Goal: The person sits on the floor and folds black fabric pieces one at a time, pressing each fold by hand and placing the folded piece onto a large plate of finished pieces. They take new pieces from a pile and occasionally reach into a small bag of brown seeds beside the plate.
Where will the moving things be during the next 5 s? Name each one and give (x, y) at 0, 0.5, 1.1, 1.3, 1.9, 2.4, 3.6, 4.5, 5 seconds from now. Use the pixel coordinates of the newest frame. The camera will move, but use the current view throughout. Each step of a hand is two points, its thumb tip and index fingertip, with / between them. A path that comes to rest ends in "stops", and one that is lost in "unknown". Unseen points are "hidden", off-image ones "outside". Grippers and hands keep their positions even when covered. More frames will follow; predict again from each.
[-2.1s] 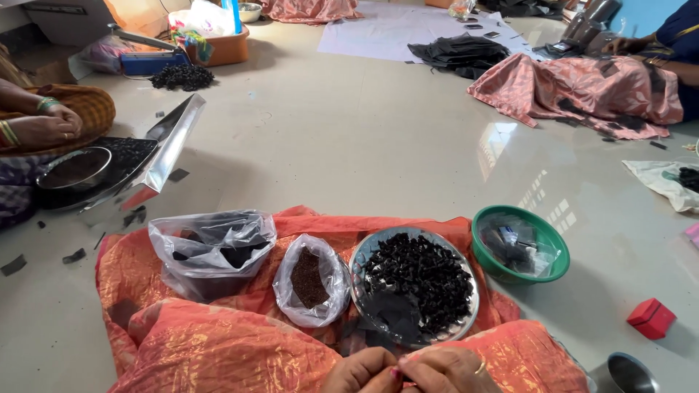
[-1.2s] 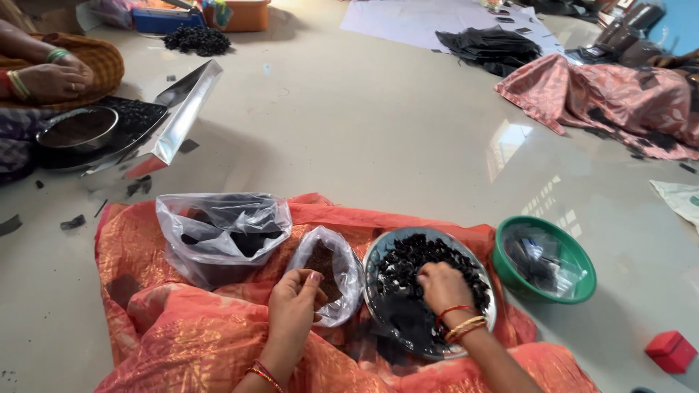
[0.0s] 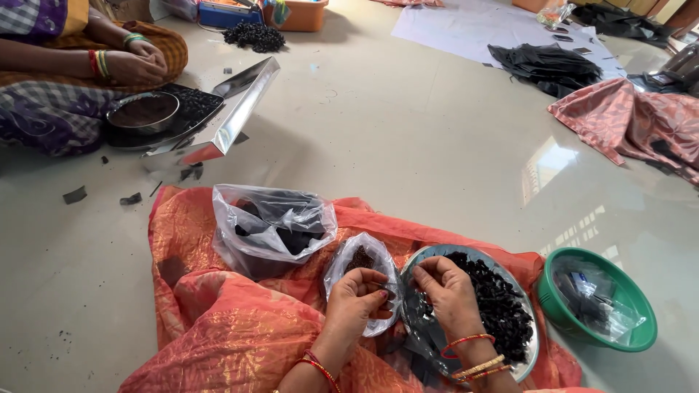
small black fabric piece: (393, 287) (384, 284) (369, 287) (373, 285) (361, 279) (363, 278) (382, 291) (450, 306) (455, 303)
small black fabric square: (408, 286) (440, 275) stops
left hand: (385, 290)/(385, 280) (378, 292)/(382, 271) (360, 274)/(356, 272) (360, 272)/(356, 273) (355, 272)/(361, 268) (351, 272)/(360, 270) (368, 281)/(376, 282) (436, 304)/(443, 303) (450, 313)/(447, 298)
right hand: (415, 271)/(413, 271) (456, 291)/(455, 288) (366, 301)/(375, 281) (372, 297)/(378, 283) (361, 273)/(364, 270) (366, 269)/(368, 265) (398, 297)/(392, 291) (467, 308)/(466, 306) (467, 302)/(468, 299)

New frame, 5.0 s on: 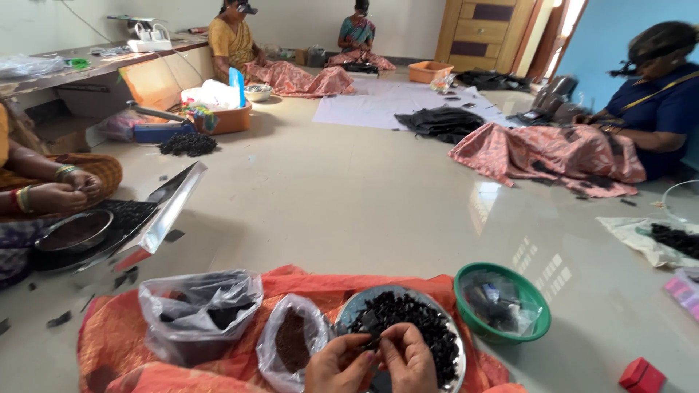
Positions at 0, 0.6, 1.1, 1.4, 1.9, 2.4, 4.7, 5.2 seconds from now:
small black fabric piece: (372, 343) (371, 356) (364, 367) (367, 369) (370, 380) (377, 386) hidden hidden
left hand: (367, 353)/(365, 340) (359, 367)/(361, 356) (355, 373)/(353, 360) (362, 374)/(360, 370) (366, 382)/(371, 383) outside unknown
right hand: (383, 339)/(383, 337) (375, 357)/(378, 343) (369, 367)/(369, 360) (374, 369)/(373, 365) (371, 385)/(375, 381) outside/(382, 386) unknown

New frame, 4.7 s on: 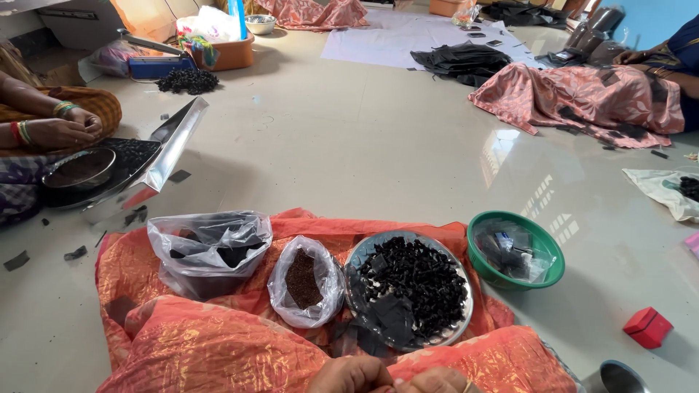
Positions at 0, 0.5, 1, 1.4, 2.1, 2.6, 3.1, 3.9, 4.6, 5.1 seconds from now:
small black fabric piece: hidden hidden hidden hidden (333, 281) (304, 279) (309, 276) (315, 281) (341, 281) (367, 290)

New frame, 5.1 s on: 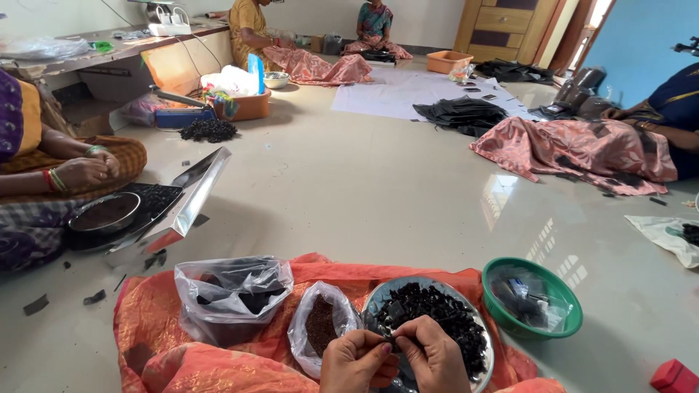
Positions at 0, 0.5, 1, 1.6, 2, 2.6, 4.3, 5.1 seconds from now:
small black fabric piece: (391, 340) (402, 362) (410, 368) (409, 357) (416, 360) (425, 366) hidden hidden
left hand: (388, 343)/(388, 344) (397, 361)/(397, 362) (404, 372)/(403, 379) (402, 361)/(407, 368) (406, 368)/(408, 378) (411, 363)/(416, 368) outside outside
right hand: (402, 337)/(402, 335) (407, 364)/(415, 359) (412, 375)/(409, 362) (416, 358)/(413, 358) (421, 386)/(424, 375) (439, 363)/(432, 358) unknown

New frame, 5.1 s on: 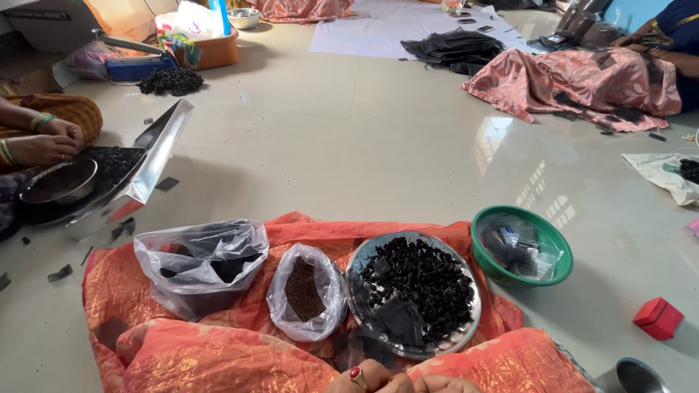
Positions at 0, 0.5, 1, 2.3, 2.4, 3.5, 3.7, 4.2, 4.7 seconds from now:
small black fabric piece: hidden hidden (349, 282) (294, 287) (293, 287) (317, 292) (333, 281) (373, 297) (378, 337)
left hand: outside/(396, 387) (288, 287)/(287, 284) (301, 281)/(299, 279) (293, 285)/(298, 282) (293, 285)/(298, 282) (304, 283)/(309, 280) (321, 284)/(327, 280) (369, 303)/(372, 296) (374, 335)/(374, 329)

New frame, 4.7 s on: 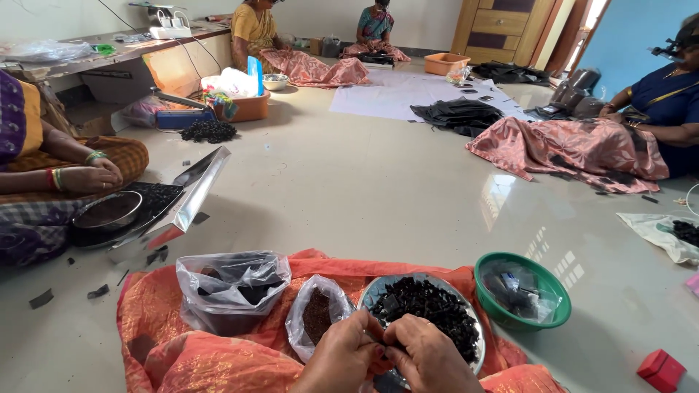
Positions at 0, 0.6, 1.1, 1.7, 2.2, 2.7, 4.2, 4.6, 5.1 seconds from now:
small black fabric piece: (383, 345) (393, 353) (394, 359) (412, 381) (408, 376) (408, 381) (414, 370) (407, 373) hidden
left hand: (380, 344)/(380, 339) (384, 351)/(391, 354) (390, 352)/(393, 355) (412, 380)/(402, 373) (402, 374)/(395, 376) (410, 387)/(397, 369) (410, 372)/(409, 373) (404, 371)/(403, 376) (424, 392)/(412, 383)
right hand: (389, 352)/(389, 338) (398, 353)/(400, 346) (396, 373)/(392, 338) (420, 373)/(412, 382) (420, 373)/(424, 363) (418, 375)/(416, 391) (417, 371)/(423, 365) (418, 392)/(410, 359) outside/(438, 388)

